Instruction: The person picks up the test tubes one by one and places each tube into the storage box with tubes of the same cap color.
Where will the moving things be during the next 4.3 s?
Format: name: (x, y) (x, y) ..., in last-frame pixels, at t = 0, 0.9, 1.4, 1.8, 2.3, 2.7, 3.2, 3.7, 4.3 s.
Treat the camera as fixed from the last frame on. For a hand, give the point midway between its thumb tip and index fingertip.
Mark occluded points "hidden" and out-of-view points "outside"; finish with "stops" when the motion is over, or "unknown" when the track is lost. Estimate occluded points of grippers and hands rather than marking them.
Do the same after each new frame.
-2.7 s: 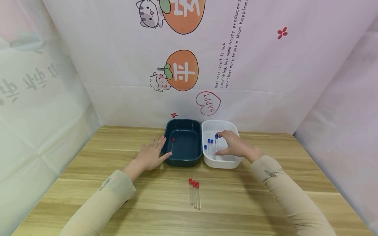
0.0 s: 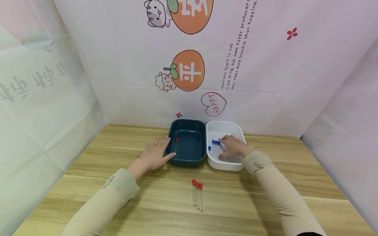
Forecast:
right hand: (222, 148) (228, 139) (227, 139) (224, 145) (220, 161) (214, 174) (208, 190) (206, 193) (204, 196)

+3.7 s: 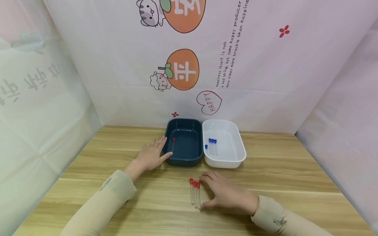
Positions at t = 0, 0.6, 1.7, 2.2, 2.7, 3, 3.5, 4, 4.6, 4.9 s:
red-capped test tube: (199, 195) (199, 196) (201, 192) (203, 181) (202, 168) (199, 162) (192, 155) (187, 146) (183, 144) (182, 145)
right hand: (203, 191) (201, 195) (204, 190) (206, 180) (205, 167) (201, 162) (194, 155) (191, 147) (187, 144) (185, 144)

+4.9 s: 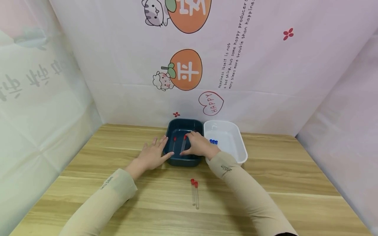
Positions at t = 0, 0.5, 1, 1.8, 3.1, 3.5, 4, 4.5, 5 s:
right hand: (187, 145) (183, 145) (183, 145) (181, 144) (180, 144) (180, 141) (180, 134) (182, 133) (187, 137)

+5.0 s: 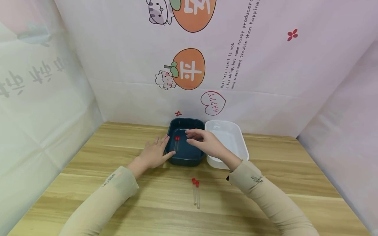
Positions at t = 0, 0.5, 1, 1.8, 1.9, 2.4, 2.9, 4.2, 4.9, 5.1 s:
red-capped test tube: (198, 195) (198, 195) (198, 195) (198, 195) (198, 195) (198, 194) (199, 192) (199, 163) (191, 152) (189, 150)
right hand: (190, 136) (200, 156) (203, 180) (200, 192) (200, 193) (199, 192) (201, 191) (201, 163) (193, 151) (191, 149)

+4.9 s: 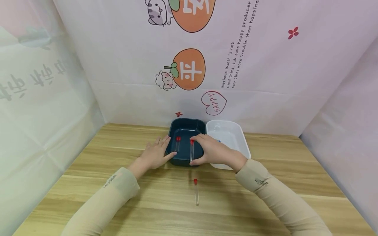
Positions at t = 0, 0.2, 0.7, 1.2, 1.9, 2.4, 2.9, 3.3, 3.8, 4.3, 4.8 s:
red-capped test tube: (192, 152) (190, 150) (186, 146) (186, 144) (184, 144) stops
right hand: (194, 151) (192, 149) (187, 145) (188, 143) (187, 145) (186, 145) (185, 146) (184, 145) (184, 145) (184, 142) (185, 139)

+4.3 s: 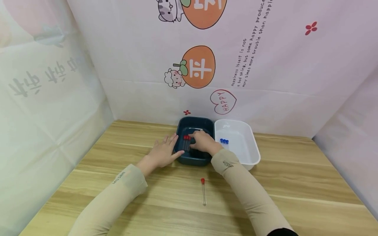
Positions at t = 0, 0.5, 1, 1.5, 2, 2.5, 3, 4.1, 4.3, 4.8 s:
red-capped test tube: (204, 191) (204, 191) (204, 191) (204, 191) (204, 191) (204, 191) (204, 192) (203, 187) (204, 184) (205, 170)
right hand: (192, 141) (193, 138) (198, 144) (203, 159) (206, 176) (207, 188) (206, 191) (206, 186) (207, 183) (207, 169)

